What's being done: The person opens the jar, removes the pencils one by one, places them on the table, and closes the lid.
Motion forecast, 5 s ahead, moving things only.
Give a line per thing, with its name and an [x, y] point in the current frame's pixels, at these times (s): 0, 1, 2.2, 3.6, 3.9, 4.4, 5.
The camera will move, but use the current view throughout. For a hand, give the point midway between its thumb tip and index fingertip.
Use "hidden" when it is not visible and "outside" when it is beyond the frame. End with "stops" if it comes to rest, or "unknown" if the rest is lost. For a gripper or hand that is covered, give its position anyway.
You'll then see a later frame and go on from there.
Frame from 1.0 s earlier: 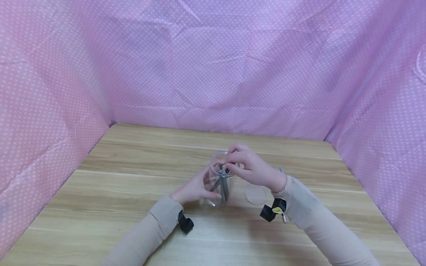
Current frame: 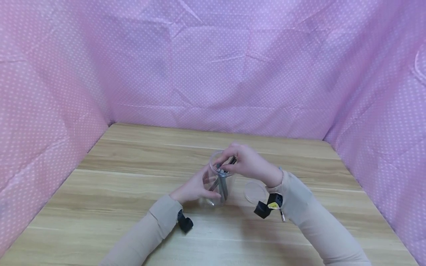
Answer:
metallic teal pencil: [223, 183] [225, 159] [231, 149] [245, 143] [250, 144] [264, 164] [277, 185]
right hand: [217, 168] [228, 136] [237, 121] [261, 117] [265, 120] [261, 132] [267, 153]

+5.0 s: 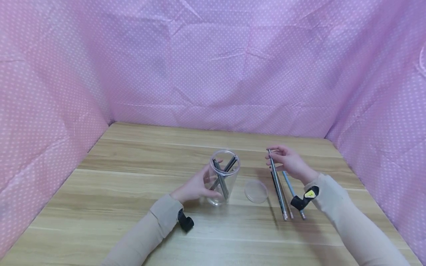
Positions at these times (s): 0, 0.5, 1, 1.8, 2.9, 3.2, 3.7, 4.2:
metallic teal pencil: [278, 184] [297, 181] [304, 184] [301, 191] [300, 192] stops
right hand: [268, 152] [288, 152] [295, 159] [288, 166] [285, 170] [285, 170] [285, 171] [288, 166]

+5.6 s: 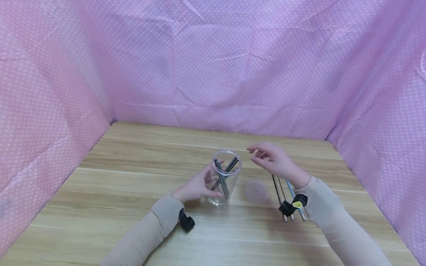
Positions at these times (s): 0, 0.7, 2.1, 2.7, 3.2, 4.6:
metallic teal pencil: [224, 184] [224, 184] [224, 184] [224, 183] [225, 181] [226, 172]
right hand: [249, 155] [231, 157] [218, 171] [218, 170] [220, 165] [226, 148]

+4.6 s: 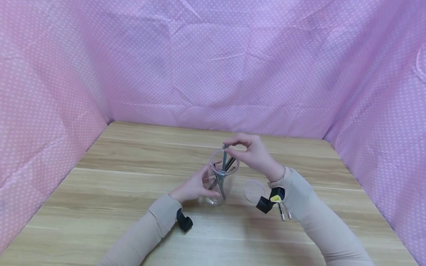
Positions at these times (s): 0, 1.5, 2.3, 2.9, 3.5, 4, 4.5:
metallic teal pencil: [224, 171] [235, 145] [234, 145] [255, 133] [275, 155] [291, 175] [308, 180]
right hand: [224, 148] [249, 118] [245, 119] [273, 108] [281, 126] [283, 147] [297, 155]

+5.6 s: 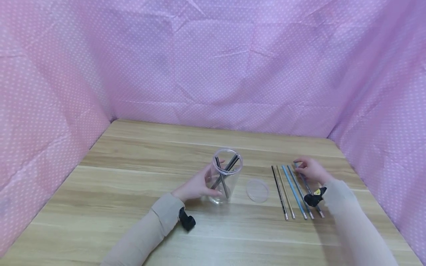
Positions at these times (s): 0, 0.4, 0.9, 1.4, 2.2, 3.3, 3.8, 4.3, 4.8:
right hand: [295, 168] [294, 168] [293, 170] [292, 169] [296, 162] [256, 161] [243, 145] [221, 161] [217, 163]

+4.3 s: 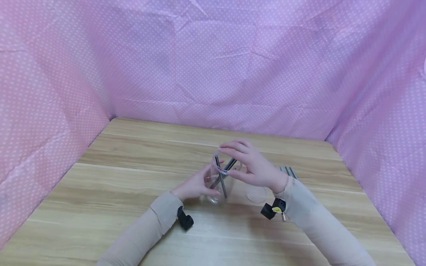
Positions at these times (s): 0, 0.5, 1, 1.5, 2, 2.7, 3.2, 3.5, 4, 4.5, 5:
dark navy pencil: [221, 177] [221, 177] [221, 177] [223, 177] [228, 178] [226, 178] [221, 169] [232, 159] [236, 156] [235, 155] [234, 149]
right hand: [221, 160] [217, 163] [216, 166] [219, 166] [229, 163] [225, 164] [228, 148] [239, 132] [243, 126] [245, 122] [241, 118]

